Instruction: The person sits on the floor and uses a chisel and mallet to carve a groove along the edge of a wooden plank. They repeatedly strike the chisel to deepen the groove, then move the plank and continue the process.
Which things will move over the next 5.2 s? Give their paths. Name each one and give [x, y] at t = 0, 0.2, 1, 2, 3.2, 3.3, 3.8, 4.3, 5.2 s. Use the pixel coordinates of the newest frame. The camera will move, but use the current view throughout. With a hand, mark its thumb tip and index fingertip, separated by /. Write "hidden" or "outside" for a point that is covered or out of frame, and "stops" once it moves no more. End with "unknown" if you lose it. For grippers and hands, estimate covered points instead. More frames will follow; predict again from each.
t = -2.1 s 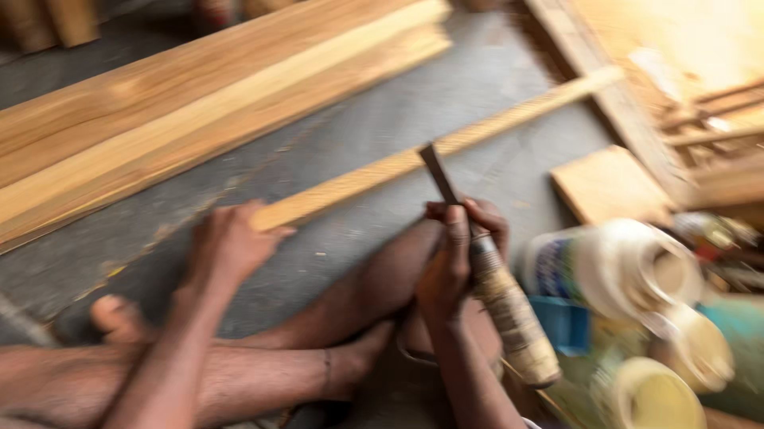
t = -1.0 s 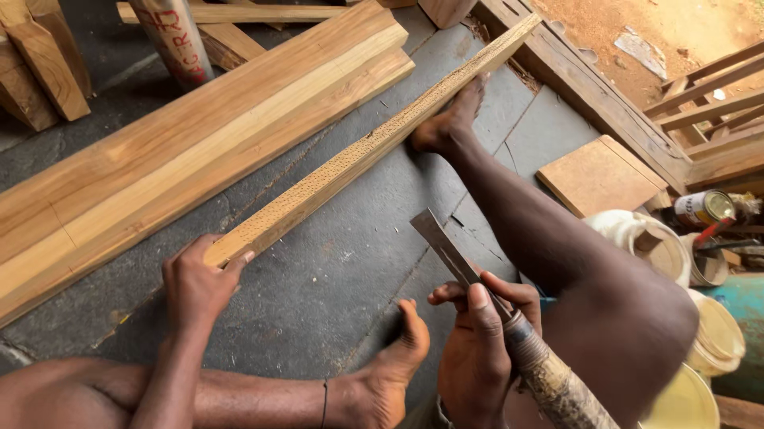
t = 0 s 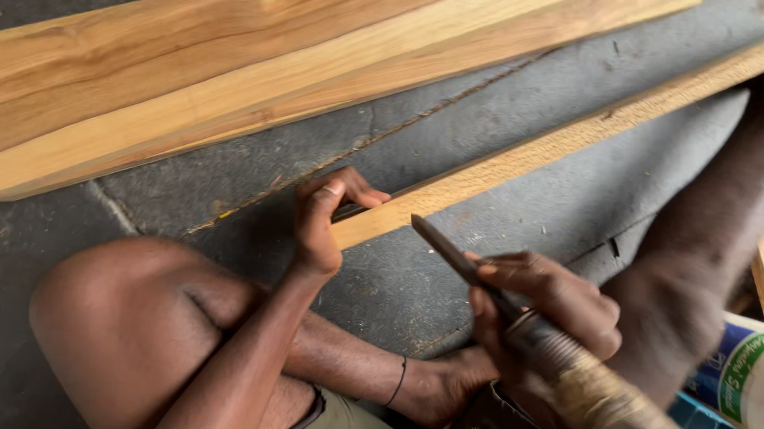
narrow wooden strip with pitted edge: [561, 142] [531, 143] [531, 162] [528, 156] [535, 151] [535, 148] [540, 148] [547, 144] [544, 143]
wooden-handled chisel: [535, 338] [509, 344] [516, 338] [511, 387] [456, 329] [483, 354] [488, 372] [453, 306] [452, 325]
left hand: [336, 185]/[367, 207] [327, 170]/[357, 196] [347, 172]/[369, 212] [344, 169]/[364, 210] [338, 171]/[353, 216] [336, 170]/[351, 214] [337, 168]/[350, 210] [335, 166]/[347, 207] [330, 161]/[343, 205]
right hand: [477, 289]/[498, 301] [450, 285]/[466, 285] [465, 285]/[476, 275] [457, 300]/[473, 298] [414, 264]/[427, 267] [447, 298]/[473, 289] [448, 276]/[460, 272] [413, 254]/[428, 245] [412, 258]/[421, 259]

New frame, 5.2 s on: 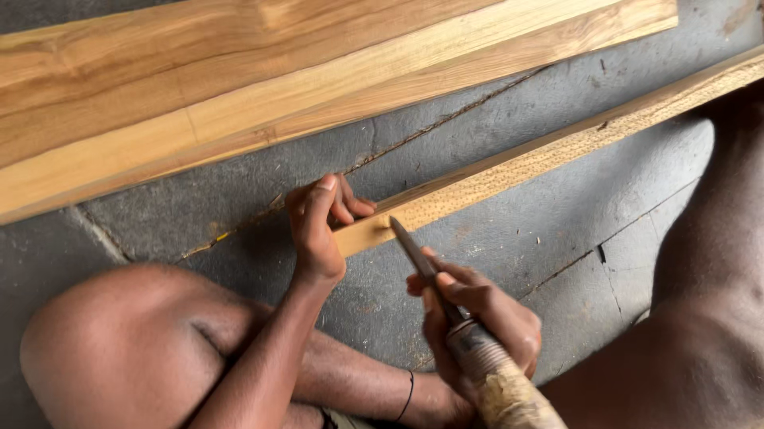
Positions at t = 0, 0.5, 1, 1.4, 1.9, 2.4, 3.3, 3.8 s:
wooden-handled chisel: [474, 344] [528, 379] [522, 387] [504, 364] [474, 331] [508, 351] [484, 326] [490, 333]
right hand: [426, 278]/[436, 280] [490, 315]/[498, 292] [487, 326]/[494, 297] [455, 295]/[463, 288] [424, 271]/[436, 266] [475, 298]/[499, 281] [433, 266]/[449, 265] [450, 269]/[458, 263]

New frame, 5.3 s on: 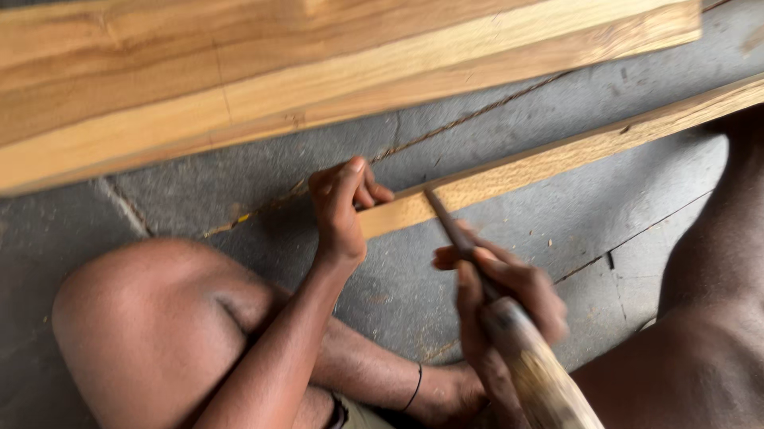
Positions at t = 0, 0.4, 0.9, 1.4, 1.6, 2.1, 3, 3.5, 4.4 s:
narrow wooden strip with pitted edge: [563, 154] [562, 156] [557, 155] [560, 155] [559, 156] [555, 160] [541, 146] [549, 142] [556, 143]
wooden-handled chisel: [506, 322] [521, 341] [538, 388] [492, 334] [515, 330] [624, 408] [500, 342] [480, 334] [468, 314]
left hand: [356, 162]/[360, 209] [356, 165]/[360, 209] [350, 157]/[356, 204] [345, 160]/[353, 205] [346, 158]/[356, 204] [307, 152]/[336, 177] [330, 143]/[350, 182] stops
right hand: [466, 262]/[483, 258] [481, 277]/[500, 270] [459, 279]/[476, 275] [444, 270]/[464, 271] [468, 275]/[488, 272] [575, 359]/[585, 341] [491, 334]/[478, 275] [443, 286]/[465, 274] [437, 264]/[460, 253]

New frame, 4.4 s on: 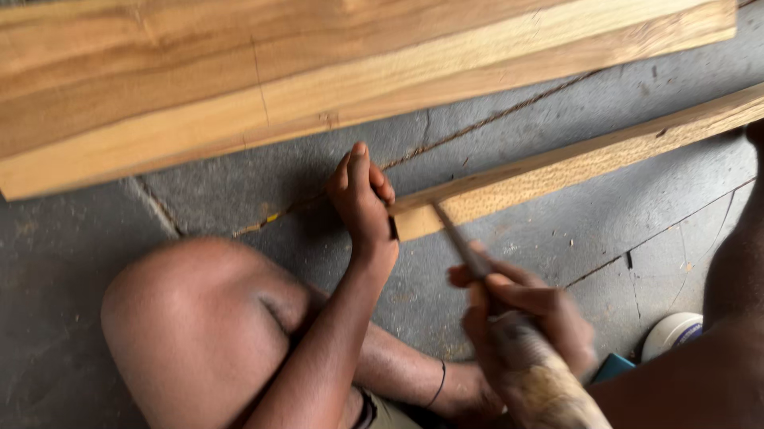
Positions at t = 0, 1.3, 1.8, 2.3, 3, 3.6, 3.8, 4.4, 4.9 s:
wooden-handled chisel: [513, 336] [586, 412] [511, 353] [512, 350] [517, 338] [583, 394] [531, 330] [532, 340] [496, 330]
left hand: [357, 147]/[371, 184] [359, 141]/[373, 179] [355, 140]/[369, 175] [353, 134]/[367, 173] [350, 132]/[363, 170] [352, 138]/[365, 176] [352, 139]/[366, 176] [354, 141]/[367, 177] [331, 139]/[361, 169]
right hand: [481, 285]/[502, 272] [557, 306]/[577, 298] [472, 298]/[489, 291] [485, 299]/[503, 293] [474, 286]/[495, 284] [520, 296]/[531, 283] [498, 277]/[519, 277] [492, 281]/[517, 279] [477, 280]/[498, 278]

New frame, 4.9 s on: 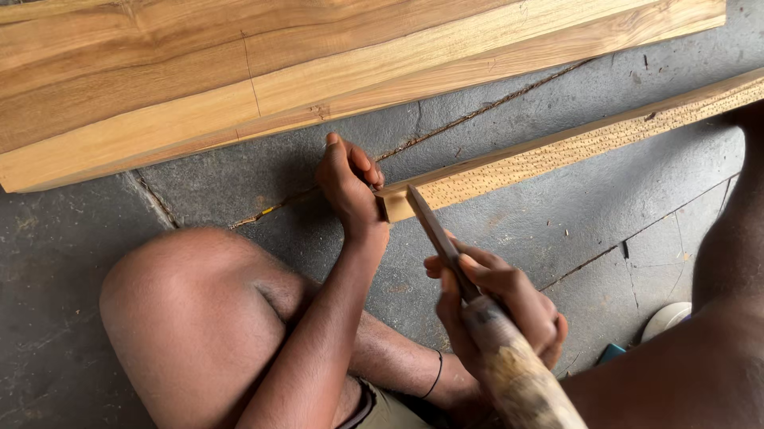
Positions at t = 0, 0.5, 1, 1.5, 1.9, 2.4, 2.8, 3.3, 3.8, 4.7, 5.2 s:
wooden-handled chisel: [487, 322] [518, 389] [470, 326] [522, 385] [537, 393] [499, 347] [493, 342] [544, 379] [481, 319] [519, 329] [524, 354]
left hand: [329, 138]/[358, 168] [319, 151]/[347, 164] [313, 159]/[338, 162] [313, 159]/[340, 162] [314, 159]/[340, 162] [315, 160]/[344, 165] [314, 159]/[342, 163] [313, 157]/[342, 163] [316, 156]/[345, 163] [318, 151]/[348, 158] [318, 150]/[351, 160]
right hand: [469, 272]/[490, 271] [486, 289]/[511, 287] [437, 278]/[452, 262] [476, 289]/[468, 265] [521, 306]/[533, 282] [472, 290]/[486, 283] [493, 283]/[458, 275] [527, 282]/[533, 273] [443, 263]/[460, 258] [489, 272]/[502, 262] [457, 267]/[468, 239]

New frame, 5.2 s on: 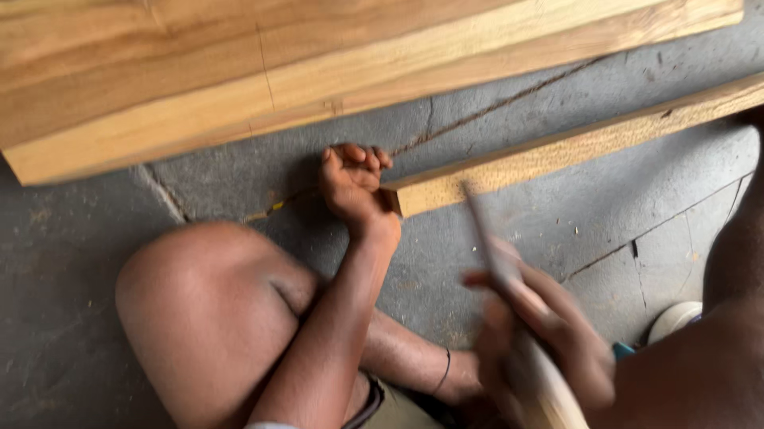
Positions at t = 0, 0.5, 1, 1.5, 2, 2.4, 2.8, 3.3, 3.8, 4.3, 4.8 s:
wooden-handled chisel: [532, 363] [498, 332] [532, 370] [503, 328] [509, 328] [520, 328] [543, 340] [501, 304] [503, 316] [548, 350] [542, 336]
right hand: [465, 274]/[477, 248] [453, 268]/[466, 252] [457, 279]/[471, 266] [463, 280]/[479, 276] [470, 265]/[492, 265] [474, 273]/[493, 267] [505, 267]/[530, 259] [470, 255]/[493, 256] [463, 258]/[483, 254] [508, 282]/[527, 276] [486, 260]/[509, 263]

